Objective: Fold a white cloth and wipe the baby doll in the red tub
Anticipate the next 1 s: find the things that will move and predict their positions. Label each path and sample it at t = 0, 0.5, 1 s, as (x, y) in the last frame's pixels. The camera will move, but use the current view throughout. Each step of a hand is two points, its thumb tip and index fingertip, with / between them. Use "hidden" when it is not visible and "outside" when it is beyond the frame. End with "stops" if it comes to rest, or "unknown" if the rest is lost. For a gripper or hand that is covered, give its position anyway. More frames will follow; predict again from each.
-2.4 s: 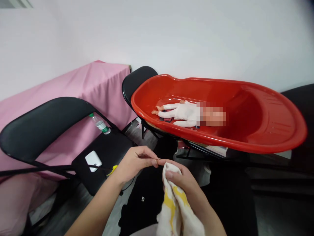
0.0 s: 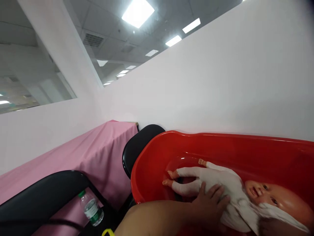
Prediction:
white cloth with yellow pattern: hidden outside (233, 224)
baby doll in white outfit: (231, 193) (229, 186) (226, 175)
left hand: (230, 231)/(231, 196) (222, 203)/(230, 188) (214, 176)/(219, 171)

